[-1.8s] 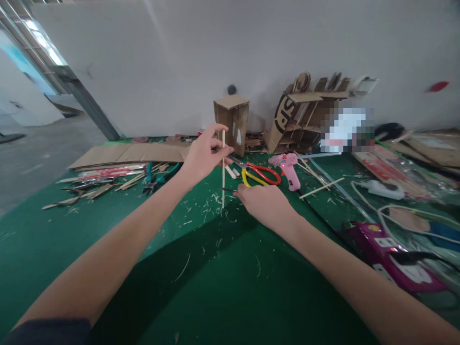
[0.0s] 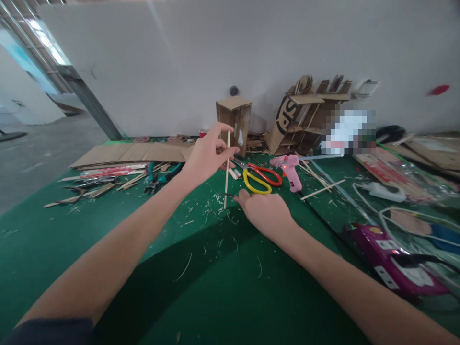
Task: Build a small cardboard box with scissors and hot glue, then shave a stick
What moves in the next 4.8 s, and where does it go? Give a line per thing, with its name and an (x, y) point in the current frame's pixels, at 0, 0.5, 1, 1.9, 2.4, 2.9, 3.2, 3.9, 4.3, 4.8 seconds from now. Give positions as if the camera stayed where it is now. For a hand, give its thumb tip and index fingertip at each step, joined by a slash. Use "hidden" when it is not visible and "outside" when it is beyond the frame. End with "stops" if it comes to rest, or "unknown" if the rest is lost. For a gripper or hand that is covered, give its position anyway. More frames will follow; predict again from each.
small dark craft knife: (233, 196) (234, 192) (234, 192) (234, 193) (233, 205) (234, 196) (234, 198) (231, 208) (232, 208) (233, 202)
right hand: (239, 198)/(247, 198) (239, 194)/(247, 195) (239, 195)/(246, 196) (239, 197)/(247, 197) (239, 209)/(246, 209) (240, 199)/(247, 199) (240, 200)/(248, 200) (237, 208)/(245, 208) (237, 208)/(245, 208) (239, 203)/(247, 203)

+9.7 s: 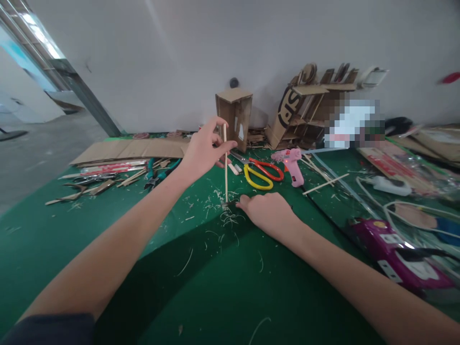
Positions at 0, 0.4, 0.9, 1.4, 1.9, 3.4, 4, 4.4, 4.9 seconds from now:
small dark craft knife: (234, 204) (232, 204) (235, 192) (235, 194) (235, 205) (237, 198) (237, 205) (237, 205) (237, 196)

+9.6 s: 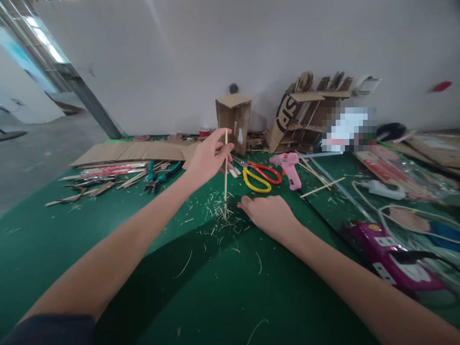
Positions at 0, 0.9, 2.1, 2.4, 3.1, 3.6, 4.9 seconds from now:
left hand: (231, 146)/(234, 133) (230, 145)/(233, 134) (227, 146)/(230, 136) (226, 146)/(231, 138) (226, 146)/(228, 144) stops

